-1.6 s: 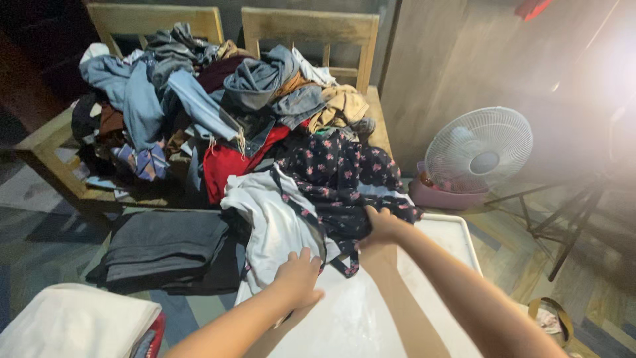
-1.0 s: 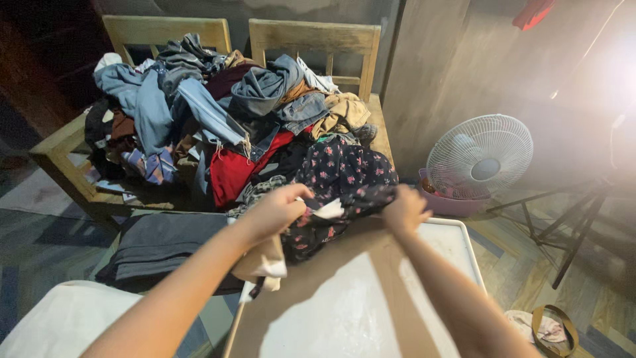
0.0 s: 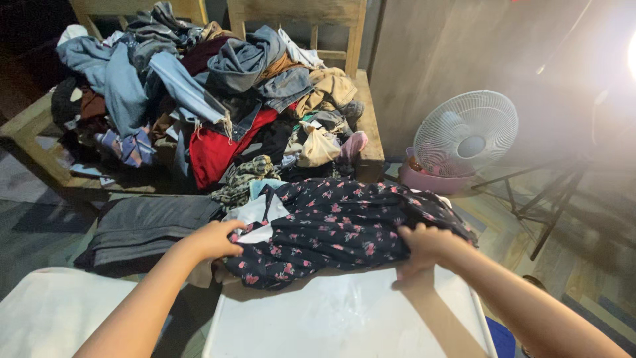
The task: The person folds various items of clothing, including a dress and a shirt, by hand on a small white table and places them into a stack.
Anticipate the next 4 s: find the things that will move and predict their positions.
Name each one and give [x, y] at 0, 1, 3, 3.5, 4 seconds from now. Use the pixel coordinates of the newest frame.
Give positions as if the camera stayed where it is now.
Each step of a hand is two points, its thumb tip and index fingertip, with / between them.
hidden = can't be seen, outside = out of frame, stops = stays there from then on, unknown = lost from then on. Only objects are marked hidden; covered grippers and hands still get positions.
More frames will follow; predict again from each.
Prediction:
black floral dress with white top: [333, 229] [329, 227] [335, 171] [337, 197] [453, 177]
left hand: [239, 251]/[246, 233] [237, 236]/[236, 223] [227, 68]/[225, 62] [362, 91]/[350, 70] [387, 196]/[393, 186]
right hand: [401, 268]/[401, 236] [404, 228]/[402, 192] [479, 131]/[478, 131] [373, 139]/[371, 94] [540, 7]/[538, 0]

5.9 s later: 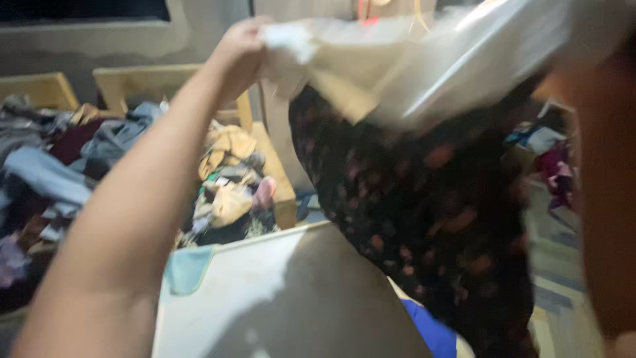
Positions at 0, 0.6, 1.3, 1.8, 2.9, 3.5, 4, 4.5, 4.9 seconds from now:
black floral dress with white top: [427, 169] [299, 291] [301, 299] [299, 301] [296, 295] [290, 300] [292, 302] [284, 305] [291, 300]
left hand: [260, 54]/[272, 48] [208, 340]/[213, 326] outside outside/[166, 356] [146, 335]/[142, 328] [286, 333]/[276, 300] [241, 283]/[231, 266] [232, 287]/[220, 278] [232, 285]/[216, 271]

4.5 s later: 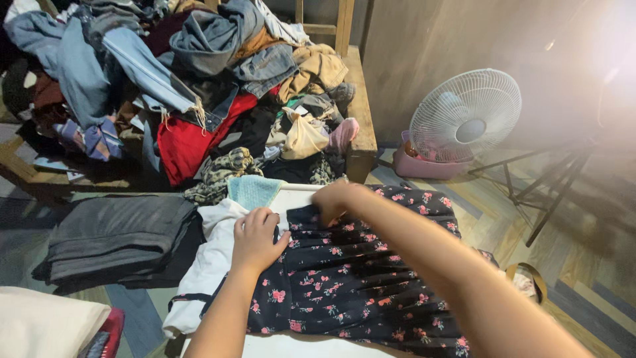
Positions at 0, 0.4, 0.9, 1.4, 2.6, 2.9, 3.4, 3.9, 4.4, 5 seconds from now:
black floral dress with white top: [338, 273] [347, 271] [356, 271] [351, 271] [343, 266] [342, 266] [336, 260] [339, 260] [377, 278] [335, 291]
left hand: [287, 237]/[277, 223] [288, 234]/[275, 215] [242, 227]/[249, 215] [220, 231]/[224, 221] [397, 322]/[406, 304] [451, 341]/[459, 324] [465, 340]/[471, 316] [412, 293]/[410, 260] [371, 218]/[388, 219] [344, 235]/[348, 236]
right hand: [334, 227]/[325, 211] [445, 210]/[435, 196] [477, 187]/[465, 177] [533, 268]/[534, 257] [460, 225]/[475, 218] [463, 245]/[461, 253] [476, 239]/[471, 247] [477, 275]/[456, 274] [467, 230]/[452, 208] [385, 289]/[402, 270]

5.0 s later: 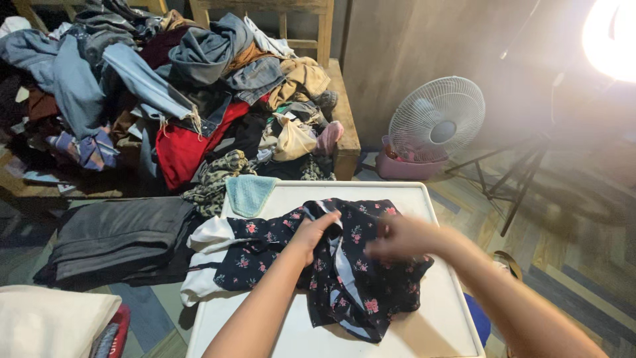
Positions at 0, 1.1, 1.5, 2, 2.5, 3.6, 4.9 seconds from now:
black floral dress with white top: [328, 261] [317, 255] [309, 258] [315, 255] [310, 259] [294, 246] [325, 232]
left hand: [333, 214]/[337, 216] [331, 229]/[327, 208] [335, 269]/[323, 230] [207, 249]/[222, 255] [212, 225]/[199, 216] [183, 222]/[173, 217] [298, 198]/[317, 200]
right hand: [369, 251]/[383, 237] [343, 261]/[335, 232] [359, 247]/[352, 217] [306, 259]/[306, 224] [320, 234]/[321, 207] [349, 214]/[345, 210] [344, 230]/[335, 209]

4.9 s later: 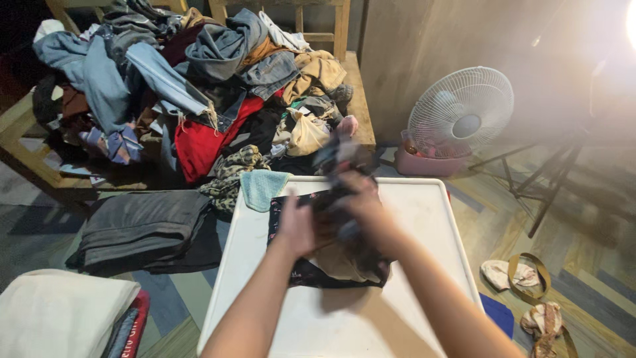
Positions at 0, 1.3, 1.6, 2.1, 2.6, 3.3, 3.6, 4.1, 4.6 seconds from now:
black floral dress with white top: [333, 229] [318, 241] [320, 242] [286, 214] [254, 280] [216, 287] [54, 297] [50, 337] [39, 340]
left hand: [306, 195]/[326, 196] [361, 244]/[361, 220] [349, 244]/[348, 219] [230, 195]/[275, 203] [192, 239]/[226, 234] [187, 257]/[194, 255] [11, 256]/[22, 244] [79, 271]/[39, 260] [52, 250]/[16, 241]
right hand: [352, 227]/[343, 206] [373, 283]/[377, 277] [368, 230]/[375, 238] [289, 217]/[273, 195] [253, 331]/[242, 318] [248, 261]/[244, 272] [111, 288]/[106, 292] [106, 312]/[101, 311] [92, 308]/[86, 283]

